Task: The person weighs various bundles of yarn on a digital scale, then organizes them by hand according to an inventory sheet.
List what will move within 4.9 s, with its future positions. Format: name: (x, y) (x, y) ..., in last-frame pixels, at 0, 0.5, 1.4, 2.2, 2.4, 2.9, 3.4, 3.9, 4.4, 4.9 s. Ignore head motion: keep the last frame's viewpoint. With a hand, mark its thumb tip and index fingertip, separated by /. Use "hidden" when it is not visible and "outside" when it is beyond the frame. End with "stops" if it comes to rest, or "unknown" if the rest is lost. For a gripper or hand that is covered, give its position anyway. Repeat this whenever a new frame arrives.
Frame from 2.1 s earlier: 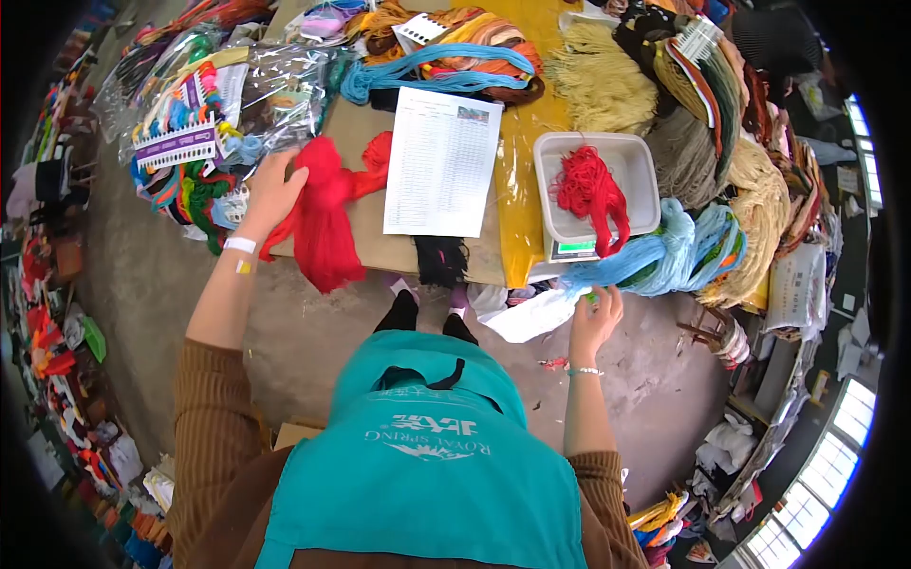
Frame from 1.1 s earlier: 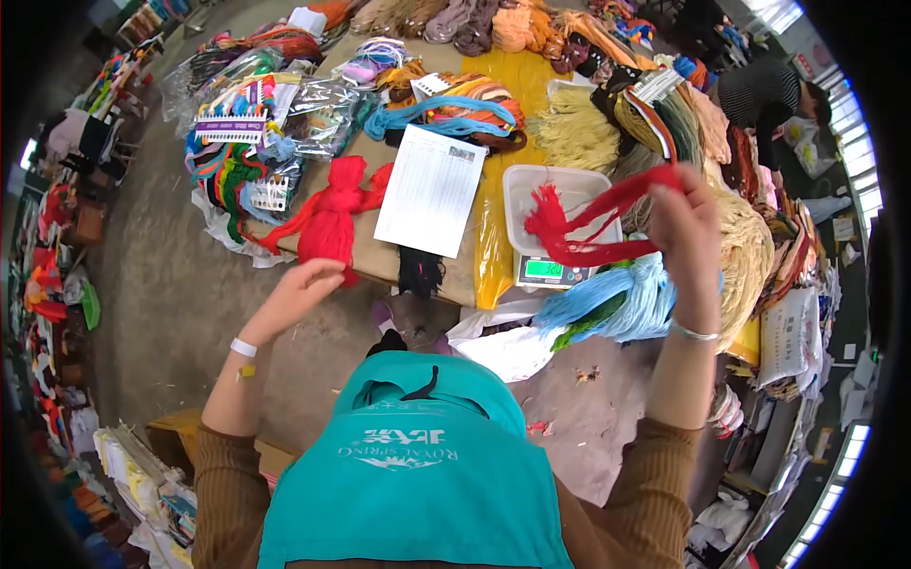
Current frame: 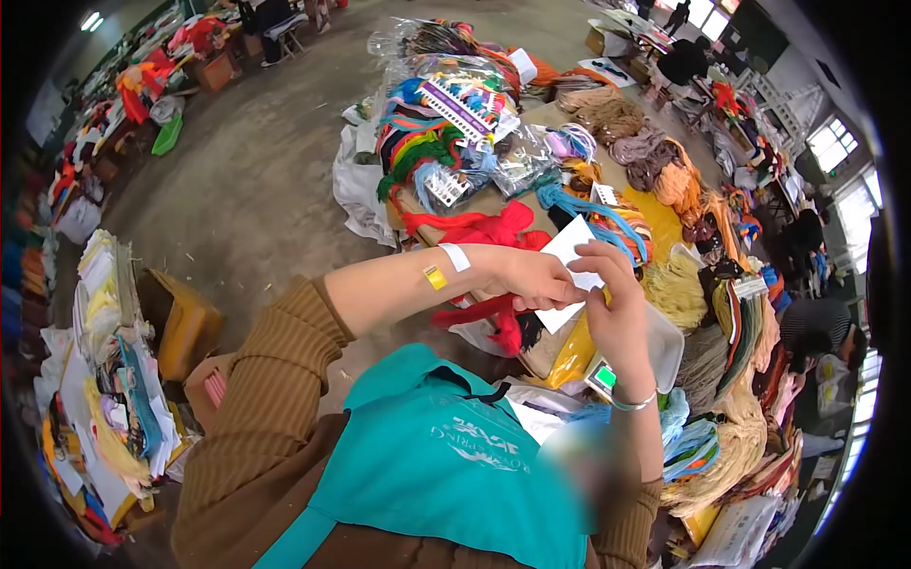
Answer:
small red yarn bundle: (491, 313) (481, 343) hidden (531, 377) (530, 372) (538, 367) (559, 365) (550, 329) (530, 335) (544, 327)
small yellow label: (434, 277) hidden hidden hidden hidden hidden hidden (571, 358) (545, 338) (548, 317)
left hand: (578, 304)/(557, 311) (533, 364)/(525, 348) (534, 404)/(515, 399) (529, 413)/(508, 410) (530, 414)/(514, 410) (536, 411)/(524, 407) (556, 367)/(538, 380) (547, 329)/(548, 349) (538, 335)/(530, 344) (537, 322)/(536, 320)
right hand: (587, 290)/(581, 270) (493, 299)/(486, 277) (475, 354)/(475, 337) (494, 364)/(497, 354) (497, 367)/(501, 359) (502, 369)/(507, 361) (511, 378)/(517, 370) (574, 361)/(580, 353) (548, 340)/(555, 328) (546, 328)/(553, 301)

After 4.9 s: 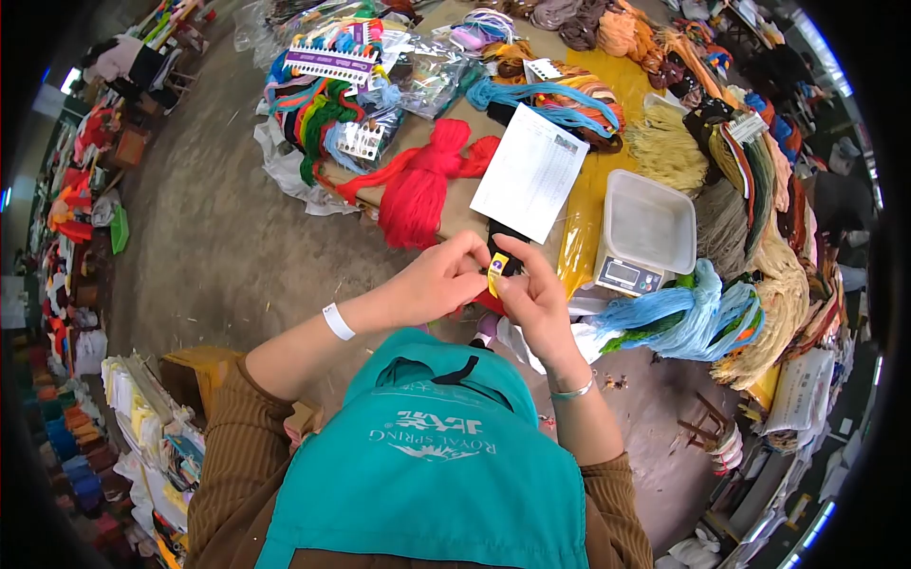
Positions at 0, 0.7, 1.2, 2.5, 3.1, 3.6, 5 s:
small red yarn bundle: (487, 299) (499, 291) (511, 296) (546, 352) (730, 383) (731, 326) (731, 326)
white inventory sheet: (530, 172) (530, 172) (530, 172) (530, 172) (530, 172) (532, 172) (484, 146)
black yarn bundle: (505, 238) (505, 238) (505, 238) (505, 238) (505, 238) (505, 238) (586, 264)
small yellow label: (497, 272) (505, 290) (500, 308) (589, 365) hidden hidden hidden
left hand: (483, 285)/(482, 283) (492, 296)/(503, 282) (501, 301)/(502, 310) (584, 358)/(592, 363) (537, 281)/(540, 282) (483, 198)/(466, 184) (447, 155)/(454, 151)
right hand: (498, 287)/(499, 246) (525, 290)/(530, 236) (520, 322)/(520, 292) (589, 379)/(600, 374) (824, 337)/(823, 333) (554, 284)/(552, 283) (612, 247)/(609, 261)

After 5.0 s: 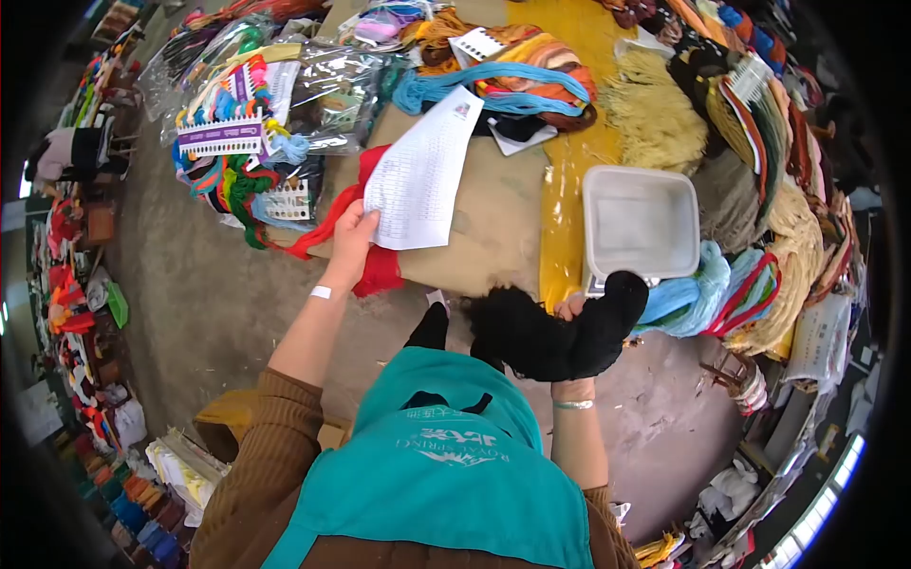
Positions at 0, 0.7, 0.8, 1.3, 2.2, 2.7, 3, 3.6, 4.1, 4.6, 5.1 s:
white inventory sheet: (421, 176) (470, 203) stops
black yarn bundle: (558, 334) (548, 389) (530, 394) (429, 443) (354, 478) (323, 458) (303, 433) (291, 481) (358, 465) (311, 484) (316, 471)
left hand: (375, 214)/(382, 204) (530, 420)/(580, 399) (514, 416)/(557, 398) (421, 455)/(436, 429) (327, 476)/(331, 462) (300, 467)/(291, 453) (270, 446)/(261, 426) (278, 516)/(276, 491) (313, 533)/(350, 520) (267, 515)/(295, 470) (281, 518)/(293, 458)
right hand: (590, 306)/(588, 322) (539, 367)/(517, 363) (534, 361)/(508, 361) (460, 464)/(438, 456) (384, 513)/(367, 523) (394, 445)/(389, 424) (376, 465)/(366, 448) (300, 512)/(293, 494) (402, 427)/(405, 411) (339, 522)/(324, 496) (345, 503)/(343, 485)

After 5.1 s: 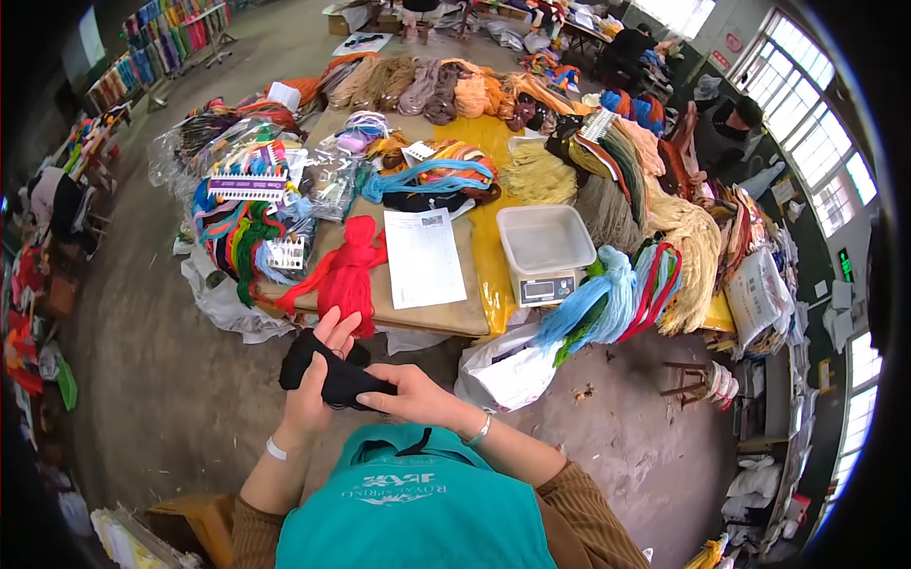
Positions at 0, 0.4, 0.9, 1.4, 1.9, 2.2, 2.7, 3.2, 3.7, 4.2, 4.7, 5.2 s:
black yarn bundle: (335, 373) (360, 370) (383, 362) (397, 332) (429, 320) (444, 314) (449, 315) (423, 341) (331, 377) (260, 354) (309, 365) (366, 347)
black yarn portion: hidden hidden hidden hidden hidden hidden hidden (514, 329) (558, 381) (644, 383) (670, 366) (708, 331)
left hand: (315, 352)/(333, 310) (338, 334)/(370, 320) (344, 327)/(379, 322) (413, 329)/(418, 303) (444, 316)/(446, 298) (447, 318)/(449, 305) (455, 311)/(460, 312) (316, 332)/(327, 352) (212, 337)/(221, 350) (176, 317)/(183, 334) (254, 359)/(250, 369) (327, 336)/(323, 346)
right hand: (363, 405)/(357, 396) (391, 377)/(380, 352) (415, 346)/(404, 329) (424, 349)/(418, 318) (443, 336)/(428, 317) (459, 320)/(446, 309) (478, 309)/(471, 307) (553, 304)/(553, 308) (650, 352)/(652, 360) (715, 367)/(708, 373) (712, 358)/(715, 362) (790, 301)/(781, 296)

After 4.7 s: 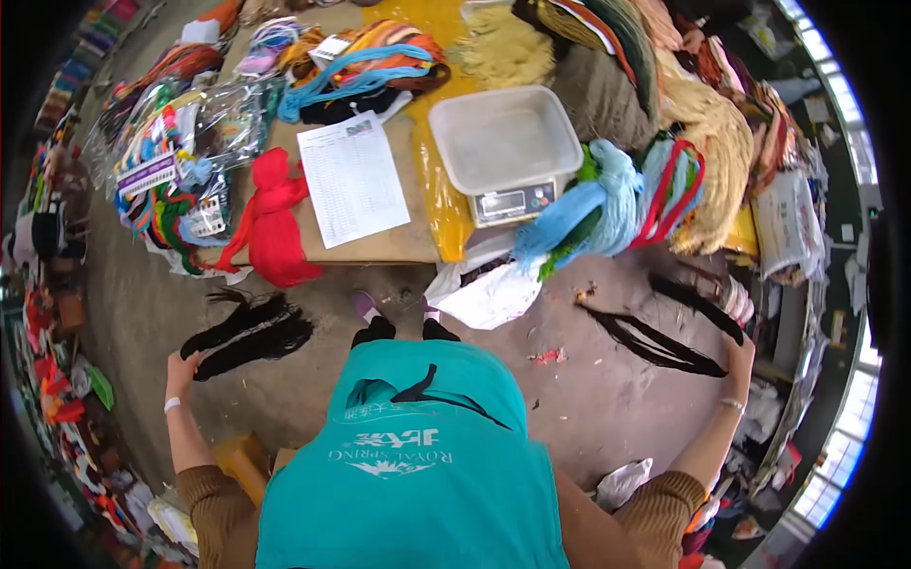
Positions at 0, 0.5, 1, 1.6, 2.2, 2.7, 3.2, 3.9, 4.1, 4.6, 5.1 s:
black yarn bundle: (249, 336) (282, 322) (302, 318) (282, 346) (255, 342) (260, 336) (291, 331) (314, 358) (325, 358) (314, 347) (308, 315)
black yarn portion: (672, 330) (725, 330) (775, 209) (540, 101) (501, 155) stops
left hand: (196, 351)/(196, 361) (236, 325)/(235, 336) (269, 336)/(267, 337) (263, 369)/(258, 346) (223, 346)/(230, 317) (239, 325)/(250, 289) (280, 317)/(284, 288) (317, 377)/(312, 321) (344, 394)/(355, 379) (308, 385)/(345, 346) (299, 317)/(331, 285)
right hand: (727, 332)/(729, 339) (842, 341)/(835, 328) unknown

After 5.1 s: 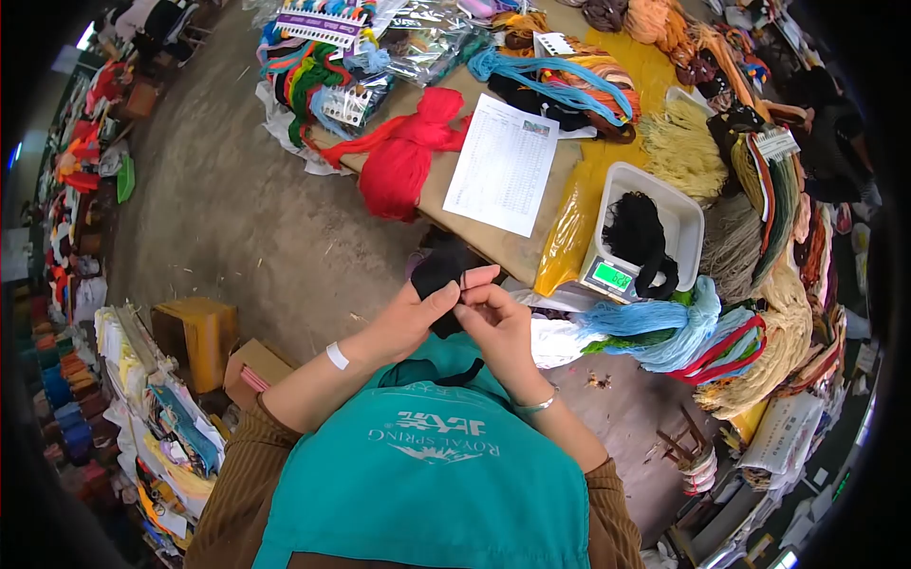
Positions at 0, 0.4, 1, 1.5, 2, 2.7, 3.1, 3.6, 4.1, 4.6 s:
black yarn bundle: (444, 277) (443, 277) (453, 276) (397, 271) (274, 304) (331, 313) (353, 292) (355, 296) (377, 303) (386, 300)
thin bunch of black strands: hidden hidden (497, 293) (715, 243) (861, 202) (747, 224) (675, 259) hidden hidden hidden
left hand: (451, 279)/(482, 265) (464, 291)/(482, 266) (463, 309)/(486, 280) (273, 262)/(276, 279) (237, 296)/(247, 298) (252, 302)/(261, 307) (290, 284)/(297, 291) (307, 276)/(313, 286) (320, 286)/(331, 296) (349, 322)/(382, 313)
right hand: (458, 310)/(459, 301) (483, 297)/(483, 292) (488, 293)/(484, 292) (847, 233)/(837, 213) unknown

